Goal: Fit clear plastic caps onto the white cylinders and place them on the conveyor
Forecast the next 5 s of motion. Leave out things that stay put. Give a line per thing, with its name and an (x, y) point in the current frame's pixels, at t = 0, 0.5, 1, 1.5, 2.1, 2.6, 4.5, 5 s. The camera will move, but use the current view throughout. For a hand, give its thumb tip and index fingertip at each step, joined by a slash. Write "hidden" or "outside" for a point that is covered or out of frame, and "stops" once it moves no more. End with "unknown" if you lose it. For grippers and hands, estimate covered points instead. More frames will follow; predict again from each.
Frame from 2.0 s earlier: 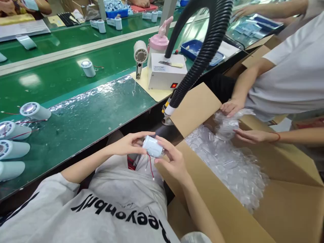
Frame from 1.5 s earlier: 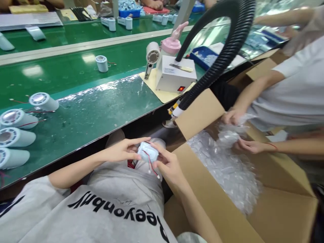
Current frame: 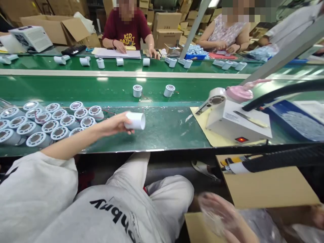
white cylinder with wires: (135, 121) (157, 177) (161, 179) (164, 181) (164, 184) (164, 187) (140, 93) (140, 93)
clear plastic cap: (215, 213) (175, 181) (174, 184) (175, 187) (176, 190) (175, 193) hidden hidden
left hand: (134, 123)/(137, 120) (165, 180)/(168, 177) (160, 195)/(173, 177) (161, 197)/(177, 173) (159, 200)/(178, 179) (157, 200)/(178, 180) unknown
right hand: (218, 217)/(207, 195) (170, 184)/(167, 180) (178, 178)/(175, 191) (169, 198)/(173, 180) (173, 197)/(175, 180) (180, 185)/(171, 186) (244, 221)/(246, 211) unknown

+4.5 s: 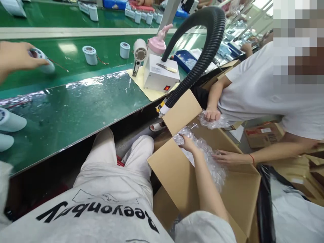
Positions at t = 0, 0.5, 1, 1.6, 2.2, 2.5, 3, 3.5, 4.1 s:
white cylinder with wires: hidden hidden (26, 123) (113, 148) (118, 150) (119, 153) (120, 154) (121, 156) (121, 153)

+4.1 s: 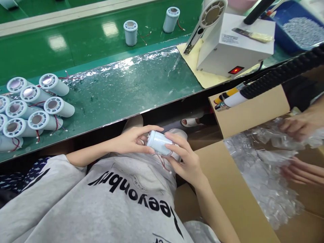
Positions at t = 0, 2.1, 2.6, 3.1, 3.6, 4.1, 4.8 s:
white cylinder with wires: (160, 142) (103, 37) stops
white cylinder with wires: (54, 84) (104, 109) (144, 136) (153, 135) (155, 138) (156, 143) (158, 144)
clear plastic cap: hidden (208, 146) (168, 137) (166, 140) (167, 142) (167, 146) (168, 147)
left hand: (155, 155)/(165, 130) (107, 90)/(113, 105) (153, 128)/(153, 134) (157, 146)/(161, 131) (155, 150)/(164, 128) (153, 158)/(168, 134) (152, 158)/(168, 135)
right hand: (164, 154)/(165, 144) (197, 147)/(189, 134) (165, 141)/(158, 131) (160, 142)/(162, 147) (159, 150)/(160, 140) (163, 155)/(165, 139) (171, 143)/(166, 138)

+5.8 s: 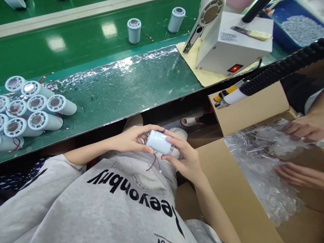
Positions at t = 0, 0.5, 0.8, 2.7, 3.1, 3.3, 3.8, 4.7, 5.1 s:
white cylinder with wires: (159, 142) (161, 143) (159, 144) (99, 39) stops
white cylinder with wires: hidden hidden hidden (116, 119) (137, 129) (140, 135) (151, 134) (156, 137) (157, 139)
clear plastic cap: hidden hidden hidden (174, 148) (155, 136) (158, 132) (162, 136) (167, 141) (167, 142)
left hand: (155, 155)/(166, 131) (152, 156)/(167, 129) (150, 155)/(167, 129) (113, 100)/(121, 115) (145, 118)/(140, 127) (147, 132)/(147, 133) (152, 147)/(161, 128) (152, 152)/(166, 126) (152, 154)/(168, 130)
right hand: (163, 154)/(164, 139) (165, 155)/(161, 136) (164, 154)/(160, 137) (177, 148)/(169, 135) (151, 140)/(146, 126) (156, 132)/(150, 123) (165, 131)/(165, 141) (161, 150)/(164, 136) (163, 149)/(166, 135)

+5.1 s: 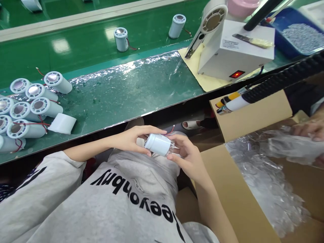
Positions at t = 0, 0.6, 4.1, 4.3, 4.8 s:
white cylinder with wires: (158, 144) (158, 144) (124, 37) stops
white cylinder with wires: (63, 124) (63, 124) (111, 126) (140, 147) (151, 139)
clear plastic cap: hidden hidden (188, 148) (163, 136) (165, 142)
left hand: (153, 158)/(169, 134) (151, 158)/(168, 136) (117, 114)/(129, 121) (152, 134)/(153, 137) (158, 153)/(160, 134)
right hand: (164, 154)/(167, 139) (171, 141)/(165, 140) (174, 152)/(172, 138) (161, 141)/(154, 130) (162, 142)/(164, 150)

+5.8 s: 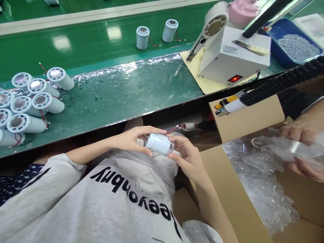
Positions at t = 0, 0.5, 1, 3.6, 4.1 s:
white cylinder with wires: (158, 143) (159, 145) (160, 147) (115, 42) (115, 42)
white cylinder with wires: (60, 78) (60, 78) (60, 78) (62, 78) (148, 143)
left hand: (154, 157)/(169, 134) (153, 158)/(169, 137) (153, 159)/(170, 139) (80, 81)/(62, 76) (158, 132)/(156, 137)
right hand: (166, 153)/(166, 140) (171, 146)/(167, 140) (174, 137)/(165, 143) unknown

